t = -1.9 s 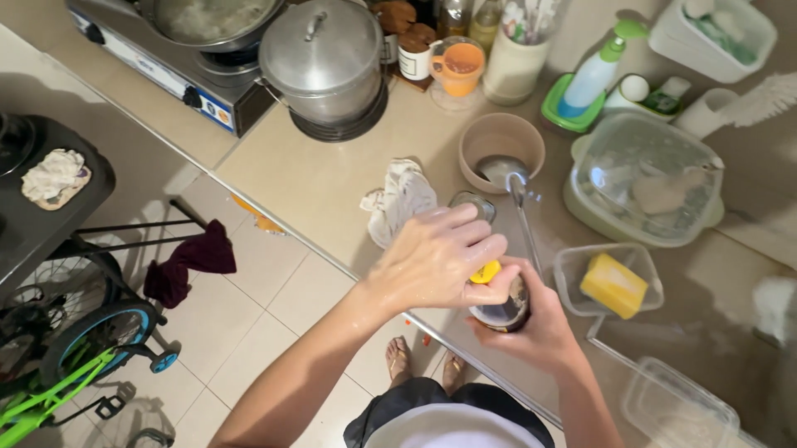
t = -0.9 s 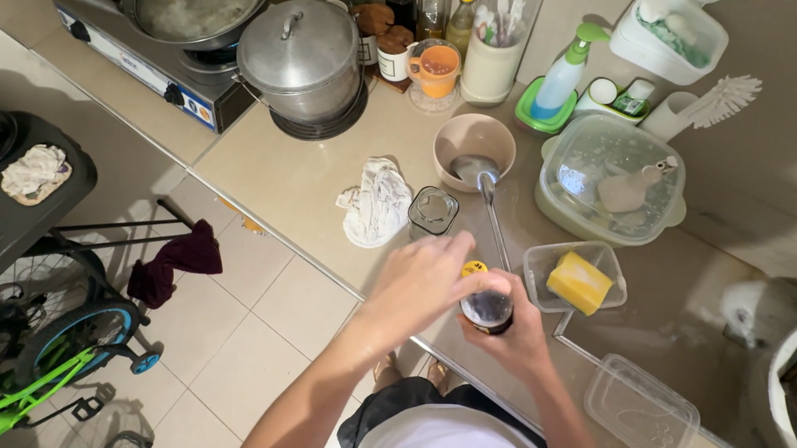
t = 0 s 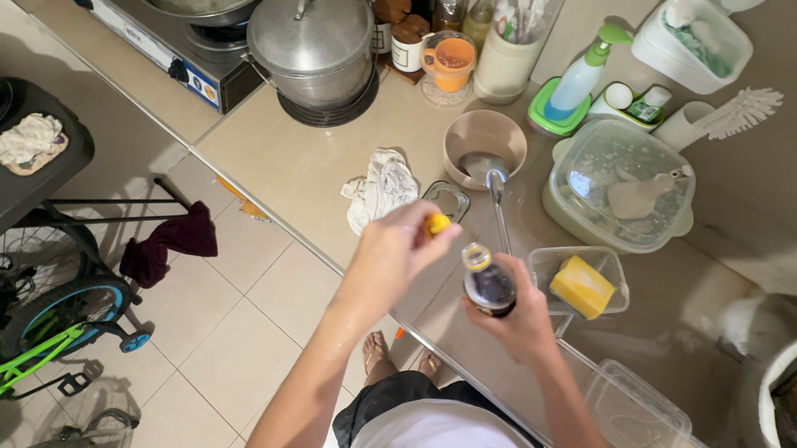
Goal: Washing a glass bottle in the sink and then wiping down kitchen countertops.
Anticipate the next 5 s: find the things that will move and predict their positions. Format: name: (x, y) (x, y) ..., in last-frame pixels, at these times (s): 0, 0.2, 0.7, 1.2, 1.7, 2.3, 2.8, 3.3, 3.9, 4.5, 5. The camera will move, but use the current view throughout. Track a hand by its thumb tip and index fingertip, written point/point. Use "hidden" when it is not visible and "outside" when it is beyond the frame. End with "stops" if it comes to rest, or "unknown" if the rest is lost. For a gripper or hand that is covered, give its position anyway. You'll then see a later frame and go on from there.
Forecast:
clear plastic sauce bottle: (488, 284) (510, 267) (529, 255) (543, 243) (519, 169) (469, 149) (487, 155) (485, 145) (498, 136) (512, 144) (541, 159)
yellow bottle cap: (438, 224) (394, 220) hidden hidden hidden hidden hidden hidden hidden (391, 230) (394, 220)
glass fish sauce dispenser bottle: (445, 205) (445, 205) (445, 205) (445, 221) (453, 215) (438, 215) (440, 221) stops
left hand: (457, 237)/(434, 230) (400, 206)/(412, 214) (467, 240)/(427, 208) (448, 250)/(437, 198) (471, 244)/(446, 203) (469, 236)/(444, 208) (472, 239)/(443, 200) (382, 225)/(387, 210) (387, 236)/(392, 227) (389, 226)/(392, 216) (393, 227)/(393, 208)
right hand: (464, 302)/(493, 259) (481, 287)/(514, 242) (499, 275)/(532, 231) (538, 273)/(553, 214) (523, 181)/(490, 156) (479, 211)/(431, 96) (435, 208)/(496, 114) (442, 193)/(473, 133) (454, 184)/(482, 124) (467, 192)/(489, 140) (477, 205)/(499, 163)

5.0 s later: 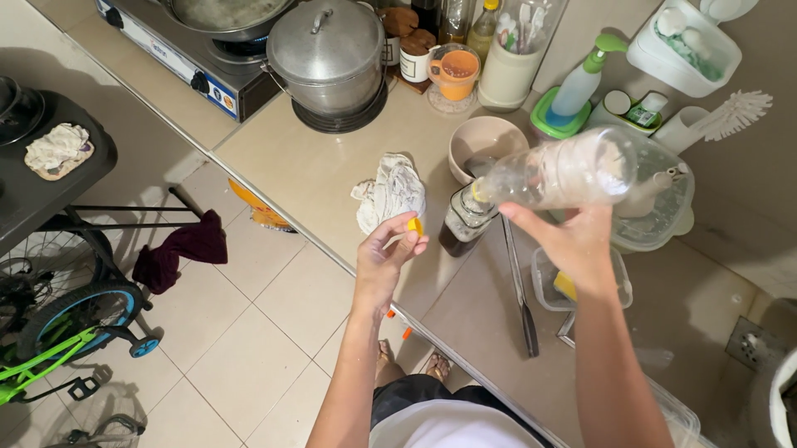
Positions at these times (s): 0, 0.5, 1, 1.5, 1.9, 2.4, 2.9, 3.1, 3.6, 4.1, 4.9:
clear plastic sauce bottle: (560, 174) (582, 198) (595, 208) (457, 207) (380, 213) (368, 182) (411, 187) stops
yellow bottle cap: (415, 227) (477, 190) (479, 194) (368, 209) (327, 217) (332, 205) (373, 210) stops
glass fish sauce dispenser bottle: (467, 221) (467, 221) (467, 221) (467, 221) (467, 221) (467, 221) (467, 221) (467, 221) (581, 267) (577, 264) (585, 268)
white dispenser spout top: (650, 193) (650, 193) (650, 193) (650, 193) (650, 193) (650, 193) (724, 259) (735, 255) (609, 252) stops
left hand: (415, 233)/(415, 215) (476, 204)/(475, 180) (484, 209)/(483, 180) (361, 213)/(360, 193) (323, 220)/(320, 207) (335, 208)/(324, 197) (441, 248)/(429, 212) (548, 307)/(531, 245) (547, 304)/(566, 245) (575, 304)/(565, 246) (580, 288)/(558, 254)
right hand: (501, 212)/(524, 174) (557, 208)/(561, 188) (548, 231)/(573, 187) (424, 216)/(429, 200) (369, 204)/(371, 215) (439, 235)/(446, 226) (706, 252)/(737, 263) (726, 253)/(744, 263) (610, 272)/(610, 240) (580, 255)/(630, 255) (571, 265)/(617, 252)

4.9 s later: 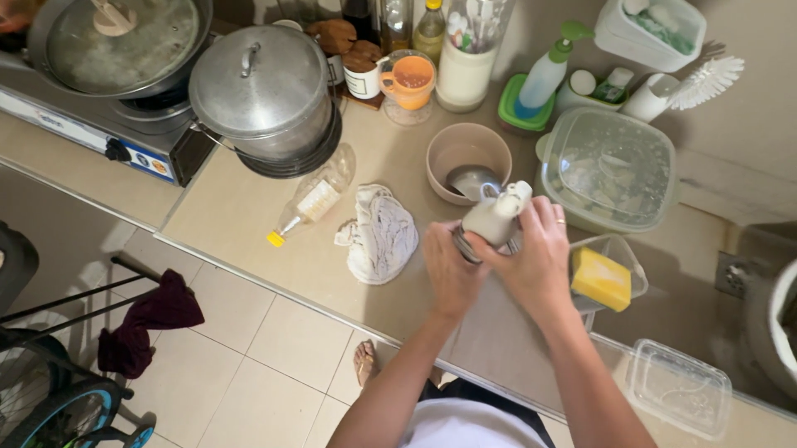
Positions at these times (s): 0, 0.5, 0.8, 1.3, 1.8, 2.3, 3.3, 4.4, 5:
glass fish sauce dispenser bottle: (472, 243) (473, 234) (468, 231) (303, 67) outside outside outside outside outside
white dispenser spout top: (497, 215) (495, 207) (488, 198) (389, 18) outside outside outside outside outside
vinegar dispenser with white spout: hidden hidden hidden (376, 4) (376, 4) (376, 4) (376, 4) (376, 4) outside
left hand: (495, 252)/(462, 226) (492, 259)/(480, 203) (491, 255)/(468, 200) (356, 145)/(320, 60) outside outside outside outside outside
right hand: (471, 237)/(509, 210) (479, 245)/(508, 194) (482, 203)/(509, 199) outside outside outside outside outside outside

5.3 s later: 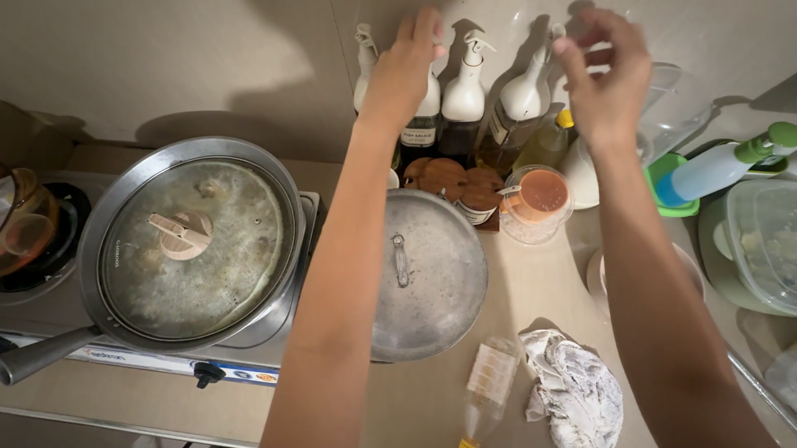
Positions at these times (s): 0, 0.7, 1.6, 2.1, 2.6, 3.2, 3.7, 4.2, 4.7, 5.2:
pale glass dispenser with white spout: (364, 87) hidden (390, 110) (353, 108) (353, 108) (353, 108) (353, 108) hidden hidden hidden
vinegar dispenser with white spout: (514, 115) (519, 120) (519, 114) (483, 115) (483, 115) (483, 115) (483, 115) hidden hidden hidden
round wooden jar lid: (442, 175) (442, 175) (442, 175) (442, 175) (389, 199) (315, 218) (292, 225) hidden hidden hidden
left hand: (435, 48)/(433, 36) (433, 18)/outside (394, 44)/(401, 28) (382, 106)/(358, 58) (268, 279)/(253, 256) (206, 358)/(194, 335) (225, 398)/(219, 376) outside outside outside
right hand: (561, 49)/(581, 17) (529, 78)/(558, 28) (539, 77)/(537, 62) (548, 134)/(546, 115) (423, 216)/(386, 175) (376, 202)/(322, 192) (351, 215)/(307, 203) (230, 330)/(216, 311) outside outside

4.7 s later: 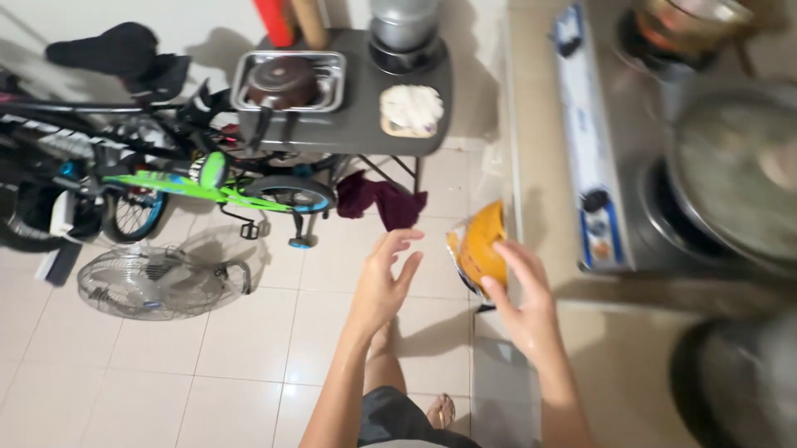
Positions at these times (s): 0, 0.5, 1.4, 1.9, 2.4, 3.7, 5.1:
small lidded pot stacked in dark pan: (405, 27) (405, 27) (405, 27) (405, 27) (405, 27) (426, 32) (375, 33)
left hand: (421, 253)/(419, 234) (338, 181)/(337, 171) (293, 110)/(290, 103) (312, 97)/(313, 89) (374, 65)/(379, 71) (389, 70)/(393, 84) (353, 102)/(363, 113)
right hand: (488, 277)/(500, 246) (419, 202)/(432, 180) (391, 127)/(394, 116) (437, 125)/(437, 123) (462, 87)/(465, 93) (461, 78)/(459, 81) (421, 121)/(424, 112)

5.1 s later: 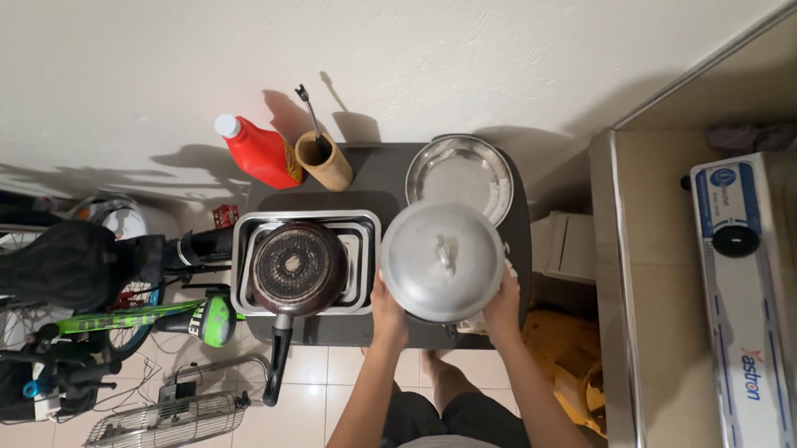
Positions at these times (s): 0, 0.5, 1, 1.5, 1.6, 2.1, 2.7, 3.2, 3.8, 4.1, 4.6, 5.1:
small lidded pot stacked in dark pan: (442, 261) (429, 283) (412, 296) (410, 288) (409, 291) outside stops
left hand: (387, 268)/(400, 268) (378, 294)/(385, 286) (362, 308)/(364, 299) (369, 303)/(361, 288) (367, 304)/(359, 289) (365, 345)/(362, 344) outside outside outside outside outside outside
right hand: (484, 278)/(486, 258) (474, 291)/(473, 275) (457, 298)/(458, 278) (456, 286)/(459, 263) (456, 287)/(460, 264) (455, 289)/(467, 273) outside outside outside outside outside outside

